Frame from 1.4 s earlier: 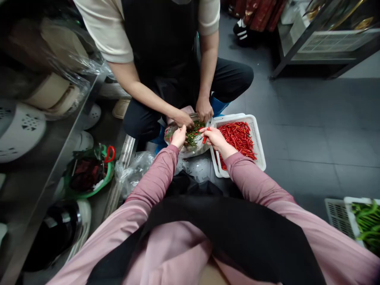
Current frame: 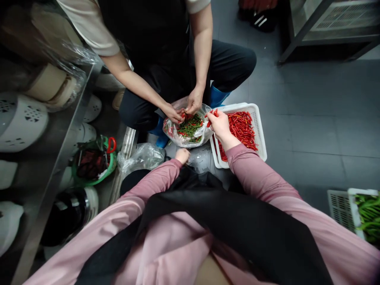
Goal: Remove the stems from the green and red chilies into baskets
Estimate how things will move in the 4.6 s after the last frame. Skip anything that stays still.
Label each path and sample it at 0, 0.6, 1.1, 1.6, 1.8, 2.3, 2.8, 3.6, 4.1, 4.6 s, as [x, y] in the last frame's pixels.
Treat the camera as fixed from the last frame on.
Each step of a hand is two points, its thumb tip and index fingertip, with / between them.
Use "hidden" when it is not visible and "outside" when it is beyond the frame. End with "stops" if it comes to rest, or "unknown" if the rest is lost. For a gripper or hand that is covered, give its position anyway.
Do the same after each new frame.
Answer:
handful of red chilies: [211, 119] [233, 121] [227, 132] [217, 144] [212, 142] [210, 141] [198, 143] [197, 141] [196, 142] [201, 147]
right hand: [206, 111]/[206, 114] [225, 120]/[228, 124] [224, 119]/[226, 124] [214, 129]/[215, 137] [208, 126]/[211, 134] [202, 130]/[209, 135] [191, 148]/[194, 146] [195, 141]/[196, 140] [193, 143]/[195, 140] [193, 148]/[194, 150]

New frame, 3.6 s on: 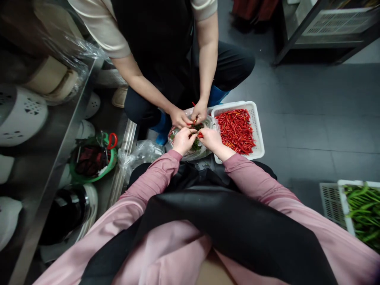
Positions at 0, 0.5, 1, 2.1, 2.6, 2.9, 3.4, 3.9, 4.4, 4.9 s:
left hand: [195, 134]/[195, 131] [195, 135]/[194, 137] [195, 133]/[195, 135] [194, 150]/[196, 146] unknown
right hand: [198, 136]/[198, 135] [196, 137]/[197, 135] [197, 141]/[198, 144] [231, 135]/[242, 126] [197, 154]/[195, 154] [196, 155]/[195, 156] [195, 156]/[194, 157] [199, 154]/[198, 156] [199, 144]/[196, 143] [197, 136]/[194, 141]

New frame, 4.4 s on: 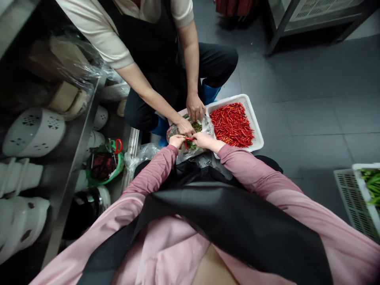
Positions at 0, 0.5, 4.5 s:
left hand: [185, 139]/[185, 138] [186, 131]/[181, 128] [186, 149]/[183, 148]
right hand: [194, 140]/[192, 140] [190, 133]/[188, 137] [198, 150]/[196, 150]

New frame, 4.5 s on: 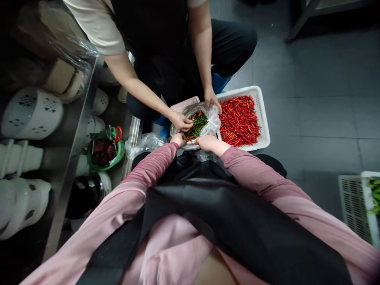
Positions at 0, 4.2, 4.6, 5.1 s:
right hand: [201, 145]/[198, 144] [207, 117]/[205, 118] [203, 123]/[202, 125] [197, 132]/[201, 132]

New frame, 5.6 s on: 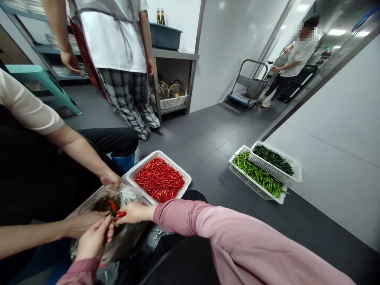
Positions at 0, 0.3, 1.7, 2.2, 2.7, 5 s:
small bunch of red chilies: [120, 215] [121, 216] [127, 206] [119, 212] hidden hidden
right hand: [115, 228]/[122, 221] [115, 227]/[124, 223] [124, 217]/[125, 216] [112, 217]/[115, 219] [144, 182]/[153, 174] [115, 206]/[117, 206]

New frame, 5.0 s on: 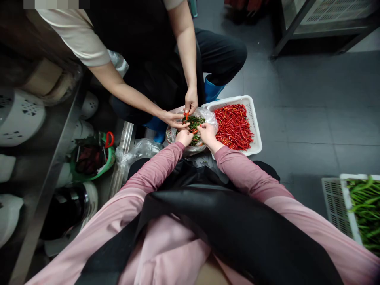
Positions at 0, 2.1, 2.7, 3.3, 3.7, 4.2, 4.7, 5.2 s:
small orange-red chili: hidden hidden hidden hidden [189, 130] [189, 131] [193, 133] [197, 135]
left hand: [192, 134]/[192, 137] [196, 149]/[200, 149] [205, 149]/[202, 149] [189, 126]/[184, 130] [193, 124]/[189, 128] [185, 125]/[188, 125] [183, 148]/[185, 147] [185, 139]/[184, 143]
right hand: [196, 127]/[197, 127] [205, 146]/[202, 145] [208, 142]/[209, 144] [200, 130]/[199, 130] [190, 134]/[192, 135] [189, 133]/[191, 137] [200, 150]/[199, 147] [194, 138]/[193, 136]

